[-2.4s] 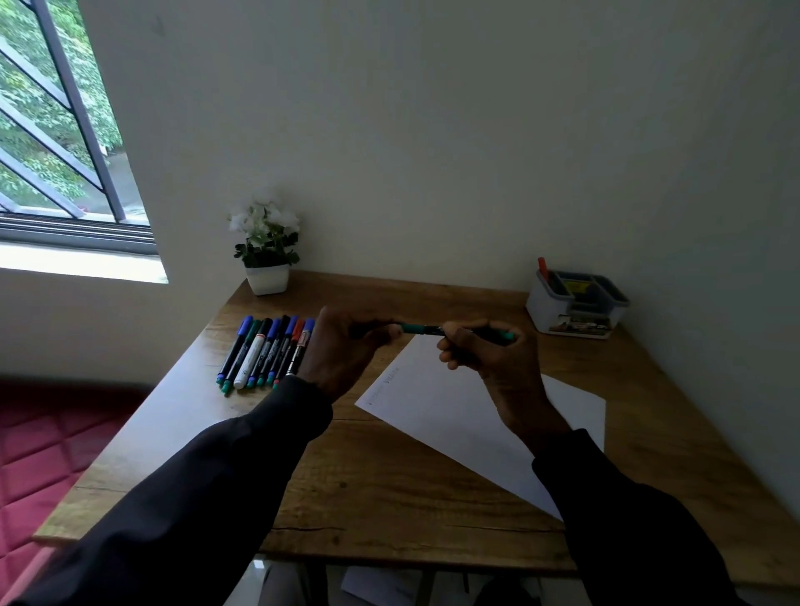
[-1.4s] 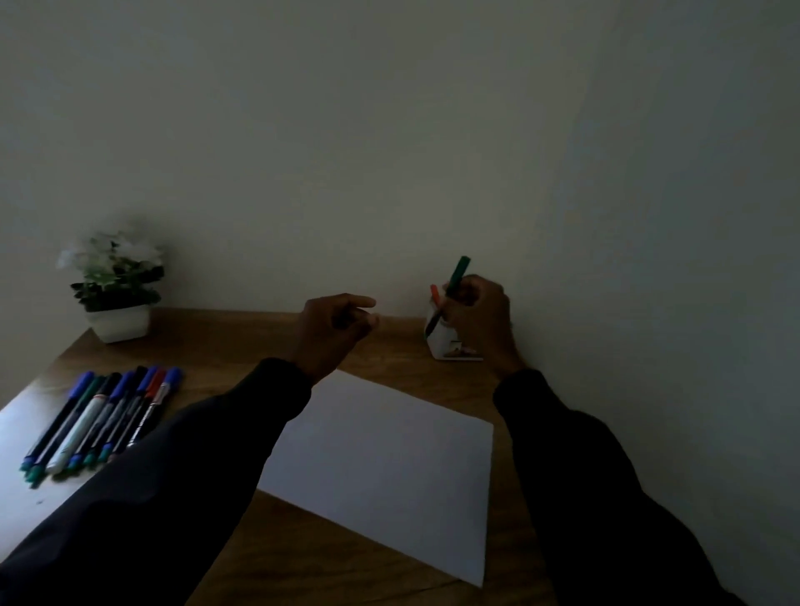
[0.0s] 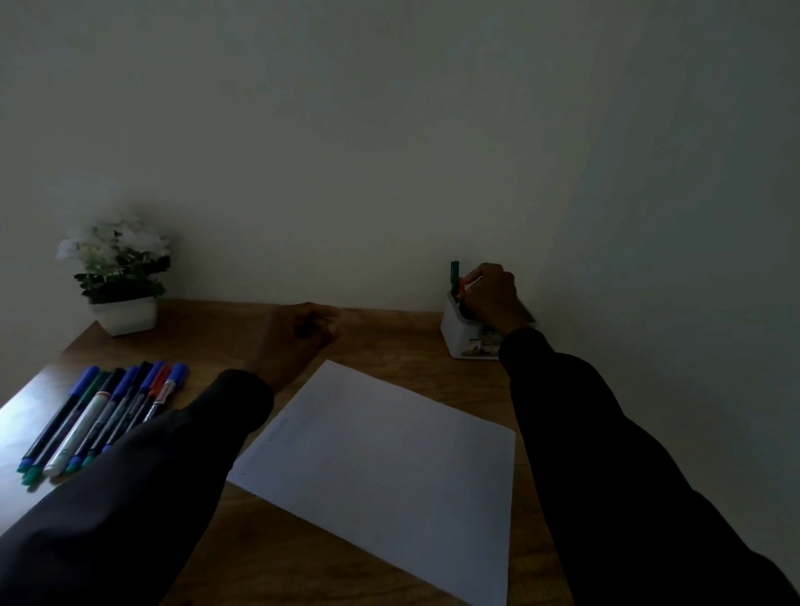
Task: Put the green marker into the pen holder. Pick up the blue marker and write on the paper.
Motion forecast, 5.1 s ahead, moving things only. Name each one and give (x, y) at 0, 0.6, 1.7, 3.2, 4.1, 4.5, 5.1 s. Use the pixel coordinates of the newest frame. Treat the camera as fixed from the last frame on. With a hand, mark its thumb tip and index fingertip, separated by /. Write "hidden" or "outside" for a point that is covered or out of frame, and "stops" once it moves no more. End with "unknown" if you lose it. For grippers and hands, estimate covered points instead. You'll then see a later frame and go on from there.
blue marker with black and white barrel: (160, 402) (160, 402) (145, 415) (315, 370) (336, 353) (336, 372) (332, 385)
blue marker cap: (178, 372) (178, 372) (172, 375) (269, 380) (271, 380) (268, 371) (259, 370)
left hand: (334, 328)/(336, 314) (279, 354)/(284, 338) (86, 419)/(93, 400) (253, 392)/(266, 381) (273, 376)/(270, 376) (267, 360)/(255, 351) (266, 415)/(280, 400)
right hand: (463, 295)/(468, 289) (363, 339)/(370, 335) (137, 399)/(166, 404) (293, 355)/(276, 374) (311, 371)/(314, 373) (308, 383)/(314, 387) (306, 393)/(312, 398)

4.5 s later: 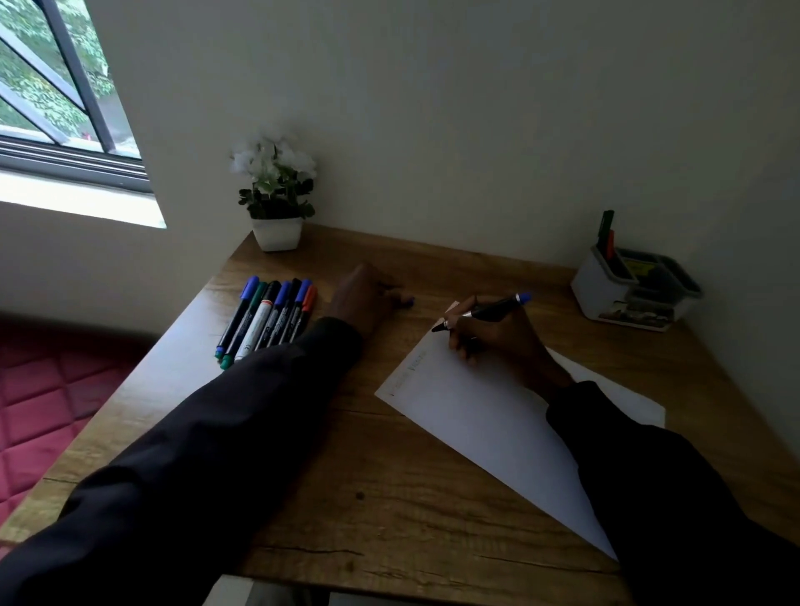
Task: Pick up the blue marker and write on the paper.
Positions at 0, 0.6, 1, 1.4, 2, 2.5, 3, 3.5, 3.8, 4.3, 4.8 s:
blue marker with black and white barrel: (482, 312) (475, 325) (475, 327) (471, 329) (475, 328) (474, 326) (473, 326) (478, 325) stops
left hand: (408, 291)/(395, 281) (407, 344)/(420, 332) (409, 347)/(424, 333) stops
right hand: (448, 320)/(452, 325) (445, 329)/(448, 335) (446, 331)/(447, 337) (442, 331)/(445, 337) (440, 334)/(447, 342) (441, 328)/(445, 337) (441, 329)/(444, 337) (445, 328)/(450, 337) (452, 331)/(454, 341) (444, 326)/(449, 334) (458, 333)/(453, 337)

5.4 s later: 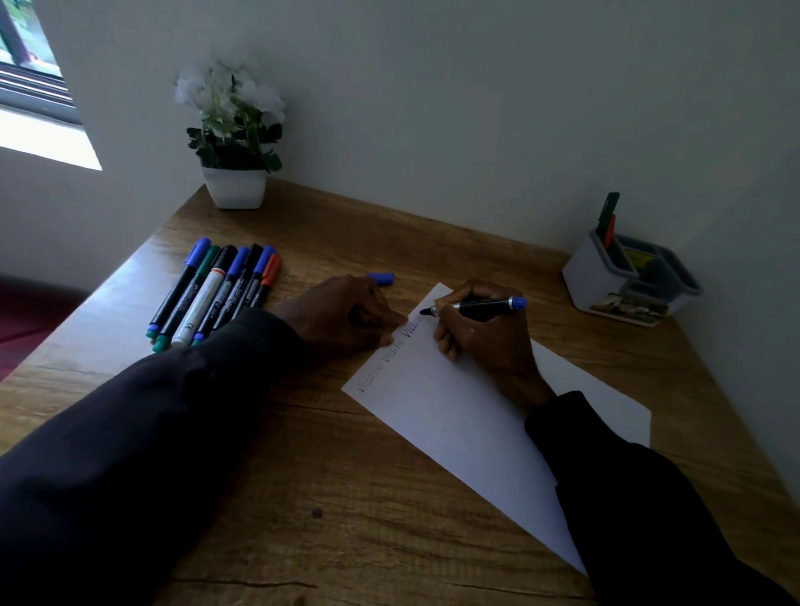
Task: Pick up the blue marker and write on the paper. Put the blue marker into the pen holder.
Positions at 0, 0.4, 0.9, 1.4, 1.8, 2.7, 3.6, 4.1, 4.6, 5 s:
blue marker with black and white barrel: (474, 307) (471, 307) (476, 306) (487, 299) (498, 288) (502, 312) (524, 310) (532, 313) (645, 231) (654, 221)
blue marker cap: (381, 279) (381, 279) (381, 279) (381, 279) (381, 279) (396, 284) (452, 279) (487, 269) (679, 190) (683, 190)
left hand: (390, 332)/(412, 311) (389, 332)/(413, 313) (389, 332)/(411, 312) (388, 333)/(413, 312) (391, 332)/(411, 314) (382, 291)/(389, 271) (439, 284)/(457, 262) (475, 269)/(494, 251) (528, 236)/(530, 214) (511, 238)/(510, 220)
right hand: (437, 304)/(439, 313) (438, 307)/(437, 318) (439, 308)/(440, 323) (453, 296)/(450, 305) (489, 272)/(460, 280) (496, 311)/(490, 299) (510, 304)/(508, 288) (513, 309)/(512, 300) (639, 230)/(633, 247) (647, 223)/(659, 232)

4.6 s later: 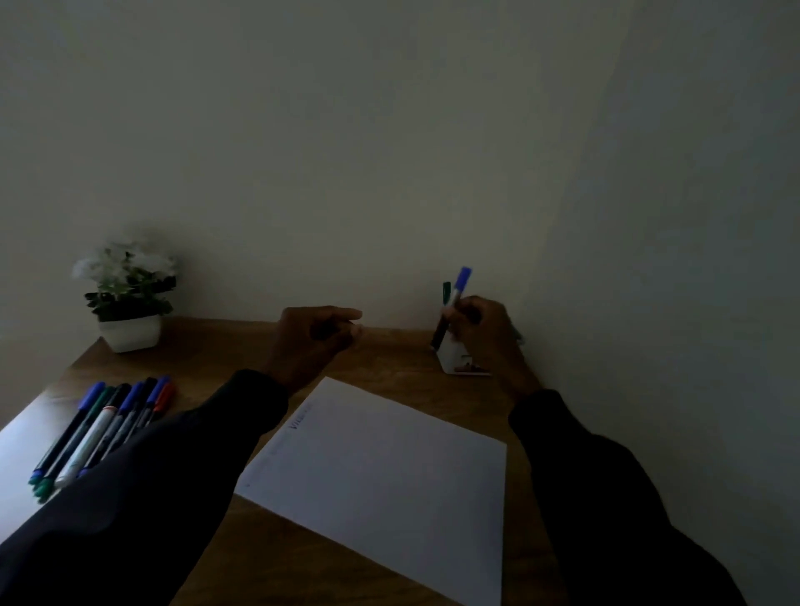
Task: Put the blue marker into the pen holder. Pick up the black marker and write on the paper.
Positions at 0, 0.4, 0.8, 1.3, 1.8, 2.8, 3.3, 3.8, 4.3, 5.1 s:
blue marker with black and white barrel: (450, 309) (469, 299) (457, 313) (452, 312) stops
blue marker cap: (462, 279) (480, 275) (463, 297) (455, 295) stops
black marker with red band and green end: (152, 416) (152, 416) (152, 416) (152, 416) (152, 416) (142, 434) (158, 441) (234, 398) (308, 372) (347, 362)
red marker cap: (164, 397) (164, 397) (164, 397) (164, 397) (164, 397) (163, 397) (167, 408) (196, 388) (260, 367) (306, 368)
left hand: (356, 329)/(358, 313) (351, 332)/(352, 319) (346, 333)/(349, 321) (331, 336)/(335, 322) (271, 359)/(275, 354) (76, 422)/(84, 404) (86, 432)/(97, 414) (140, 408)/(149, 370) (244, 375)/(250, 369) (284, 374)/(290, 378)
right hand: (450, 309)/(453, 320) (468, 301)/(479, 305) (455, 323)/(465, 329) (453, 316)/(464, 309) (370, 342)/(374, 342) (146, 419)/(150, 420) (141, 432)/(147, 428) (221, 398)/(214, 389) (308, 361)/(311, 355) (334, 351)/(308, 367)

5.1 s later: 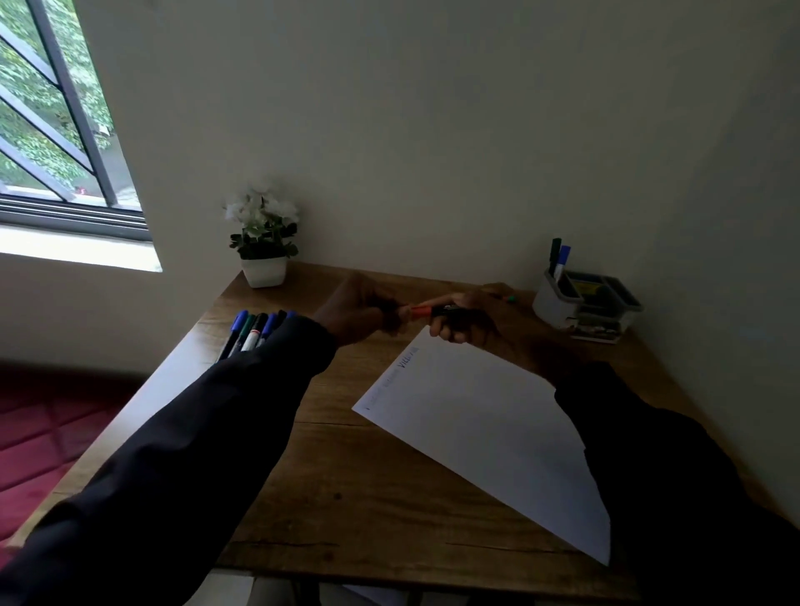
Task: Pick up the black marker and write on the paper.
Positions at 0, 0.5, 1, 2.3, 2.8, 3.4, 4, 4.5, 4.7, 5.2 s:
black marker with red band and green end: (462, 309) (470, 300) (471, 294) (456, 318) (452, 319) (452, 318) stops
red marker cap: (419, 312) (429, 303) (398, 315) (392, 316) stops
left hand: (404, 314)/(408, 319) (415, 307)/(419, 300) (394, 315)/(394, 317) (407, 342)/(405, 331) (408, 343)/(402, 330) (407, 343)/(411, 338) (409, 343)/(411, 335) stops
right hand: (451, 297)/(425, 310) (444, 287)/(424, 304) (457, 292)/(435, 303) (431, 331)/(435, 338) (429, 333)/(433, 339) (430, 329)/(434, 337) (426, 334)/(426, 334) (428, 335)/(428, 337) (429, 336)/(432, 337) (430, 329)/(430, 333)

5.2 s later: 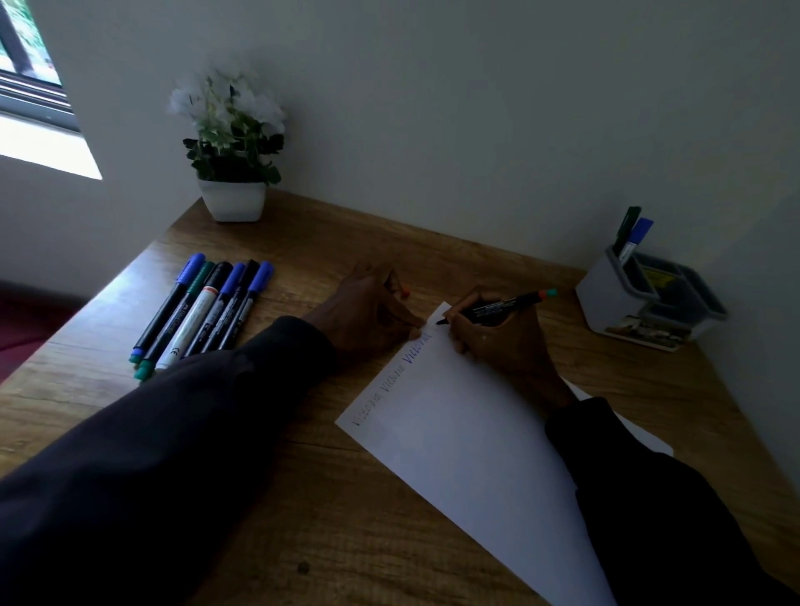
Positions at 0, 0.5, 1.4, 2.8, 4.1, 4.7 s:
black marker with red band and green end: (498, 307) (494, 308) (501, 306) (498, 285) stops
right hand: (452, 312)/(452, 318) (450, 311)/(448, 316) (454, 312)/(458, 318) (456, 301)/(457, 302) (458, 295)/(465, 304) (461, 296)/(468, 304)

